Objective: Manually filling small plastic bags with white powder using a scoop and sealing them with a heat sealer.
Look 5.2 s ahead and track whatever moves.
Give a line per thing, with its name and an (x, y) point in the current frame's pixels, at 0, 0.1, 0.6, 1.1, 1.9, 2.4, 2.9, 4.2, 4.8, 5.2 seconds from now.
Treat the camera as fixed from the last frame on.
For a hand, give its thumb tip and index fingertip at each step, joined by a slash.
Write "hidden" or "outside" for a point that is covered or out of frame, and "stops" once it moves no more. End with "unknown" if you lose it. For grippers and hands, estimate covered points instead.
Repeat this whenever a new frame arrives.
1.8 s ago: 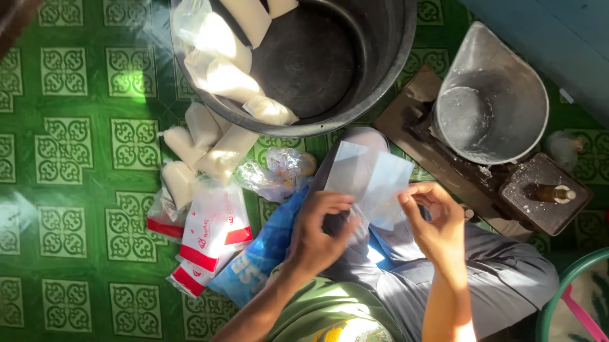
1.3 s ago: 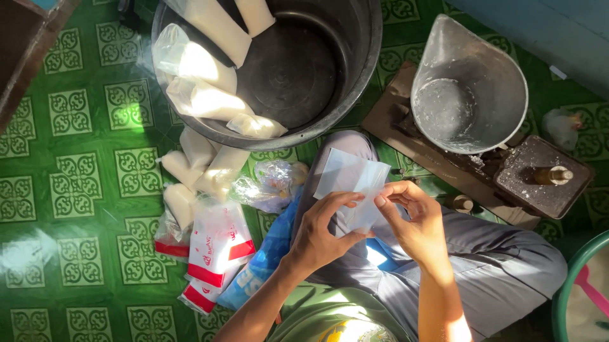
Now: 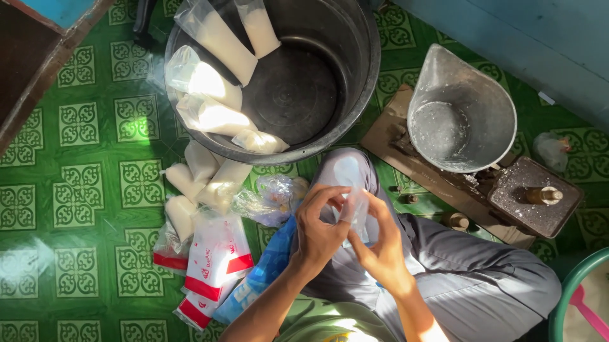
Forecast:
small clear plastic bag: (352, 201) (352, 208) (357, 184) (352, 187) (372, 183) (367, 182) (370, 181) (383, 172) (404, 172) (432, 166)
small clear plastic bag: hidden hidden hidden hidden hidden hidden hidden (350, 183) (344, 176) (324, 156)
left hand: (349, 206)/(349, 191) (346, 201)/(347, 188) (337, 181)/(344, 165) (358, 205)/(325, 162) (337, 189)/(329, 144) (332, 185)/(336, 157) (356, 180)/(348, 179) (321, 177)/(337, 157) (313, 169)/(317, 152) (291, 164)/(288, 151)
right hand: (348, 232)/(360, 194) (349, 229)/(360, 194) (375, 197)/(373, 180) (375, 180)/(377, 171) (407, 170)/(383, 171) (383, 179)/(385, 167) (376, 184)/(376, 162) (419, 182)/(421, 165) (440, 175)/(435, 166) (469, 178)/(480, 168)

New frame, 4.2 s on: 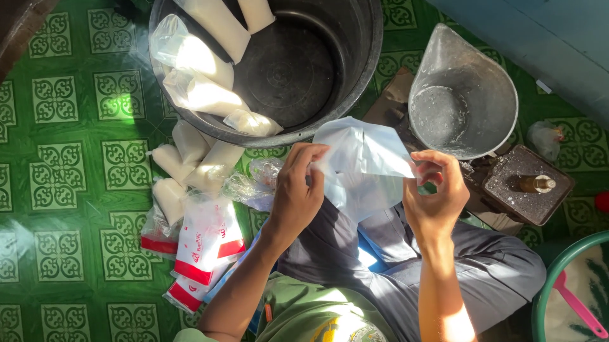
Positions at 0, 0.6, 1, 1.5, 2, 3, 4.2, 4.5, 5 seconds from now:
small clear plastic bag: (379, 163) (400, 163) (428, 156) (442, 166) (455, 193) (414, 214) (389, 222) (394, 226) (406, 212)
small clear plastic bag: (344, 176) (337, 169) (317, 146) (298, 131) (320, 178) (348, 174) (341, 167) stops
left hand: (314, 168)/(331, 147) (306, 160)/(310, 142) (283, 155)/(279, 141) (266, 151)/(254, 142) (294, 171)/(289, 161) (352, 196)/(339, 158) (389, 231)/(391, 210) (375, 211)/(377, 209) (383, 210)/(386, 210)
right hand: (415, 173)/(418, 156) (437, 166)/(432, 157) (466, 170)/(477, 160) (491, 169)/(499, 167) (487, 204)/(495, 192) (433, 219)/(438, 212) (408, 214)/(402, 210) (410, 214)/(408, 213) (420, 197)/(445, 178)

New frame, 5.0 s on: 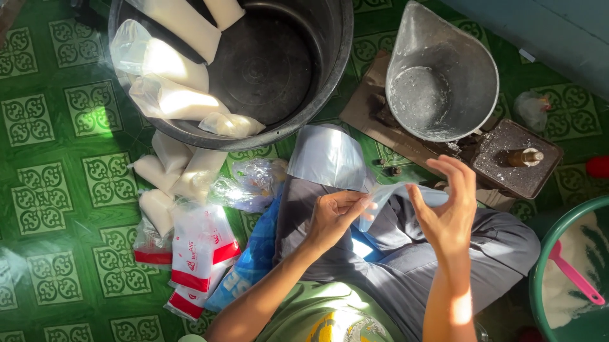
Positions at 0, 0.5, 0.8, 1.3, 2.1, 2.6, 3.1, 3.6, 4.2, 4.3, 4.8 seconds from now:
small clear plastic bag: (392, 199) (382, 202) (383, 192) (398, 209) (429, 207) (496, 237) (532, 267) (591, 280) (597, 273) (600, 273) (570, 261)
pink plastic scoop: (571, 270) (571, 270) (571, 270) (571, 270) (571, 270) (571, 270) (575, 263) (576, 272) (607, 292) (602, 290) (599, 298)
left hand: (369, 201)/(373, 199) (384, 204)/(378, 201) (389, 215)/(379, 208) (378, 209)/(387, 219) (408, 217)/(430, 195) (477, 248)/(505, 229) (517, 274)/(548, 257) (577, 283)/(600, 262) (592, 279)/outside (592, 278)/outside (564, 266)/(598, 251)
right hand: (405, 183)/(428, 161) (400, 201)/(404, 203) (394, 201)/(391, 210) (422, 215)/(427, 220) (450, 219)/(446, 202) (530, 241)/(532, 229) (584, 277)/(589, 273) (579, 296)/(581, 285) outside outside outside

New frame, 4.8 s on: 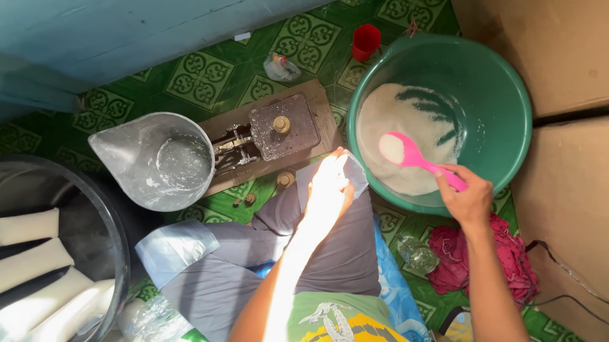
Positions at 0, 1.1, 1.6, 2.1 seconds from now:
small clear plastic bag: (341, 179) (311, 187) stops
pink plastic scoop: (413, 158) (365, 183) (382, 181) (417, 150)
right hand: (440, 176)/(441, 169) (383, 188)/(390, 191) (411, 184)/(417, 183) (439, 168)/(442, 160)

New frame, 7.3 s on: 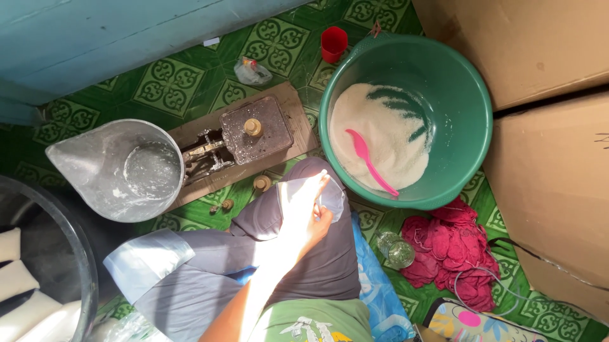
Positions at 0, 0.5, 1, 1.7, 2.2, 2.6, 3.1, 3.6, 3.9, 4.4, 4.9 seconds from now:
small clear plastic bag: (319, 198) (318, 198) (309, 197) (295, 199) (304, 191) (310, 183) (307, 183) (300, 177) (295, 175) (290, 174) (287, 175)
pink plastic scoop: (367, 160) (367, 160) (367, 160) (367, 160) (367, 160) (361, 146) (353, 147) (364, 149) (379, 149) (373, 164) (353, 168)
left hand: (322, 210)/(328, 179) (322, 211)/(329, 180) (315, 213)/(311, 182) (298, 216)/(298, 218) (306, 201)/(306, 193) (300, 189)/(302, 178) (316, 200)/(308, 177) (316, 185)/(315, 157) (323, 176)/(326, 144) (326, 175)/(329, 143) (328, 176)/(333, 146)

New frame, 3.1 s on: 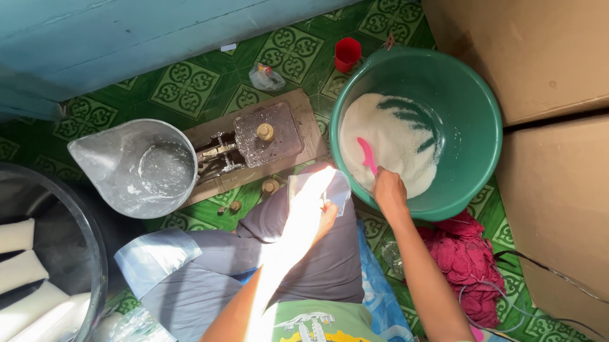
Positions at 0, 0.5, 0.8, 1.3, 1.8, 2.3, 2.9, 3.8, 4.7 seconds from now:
small clear plastic bag: (324, 190) (319, 184) (313, 181) (308, 180) (305, 181) (304, 180) (311, 175) (313, 174) (304, 174)
pink plastic scoop: (368, 157) (380, 159) (396, 159) (393, 174) (373, 177) (360, 180) (406, 165) (386, 158) (377, 176)
left hand: (332, 207)/(325, 184) (334, 192)/(334, 165) (340, 184)/(345, 153) (343, 183)/(348, 152) (345, 184)/(351, 155) (344, 185)/(350, 155) (341, 182)/(340, 155) (343, 182)/(338, 172) (342, 183)/(349, 154)
right hand: (379, 178)/(379, 171) (399, 174)/(398, 170) (419, 173)/(418, 167) (431, 177)/(430, 167) (399, 173)/(405, 169) (386, 177)/(397, 179) (438, 172)/(436, 172) (398, 177)/(400, 170) (409, 180)/(411, 172)

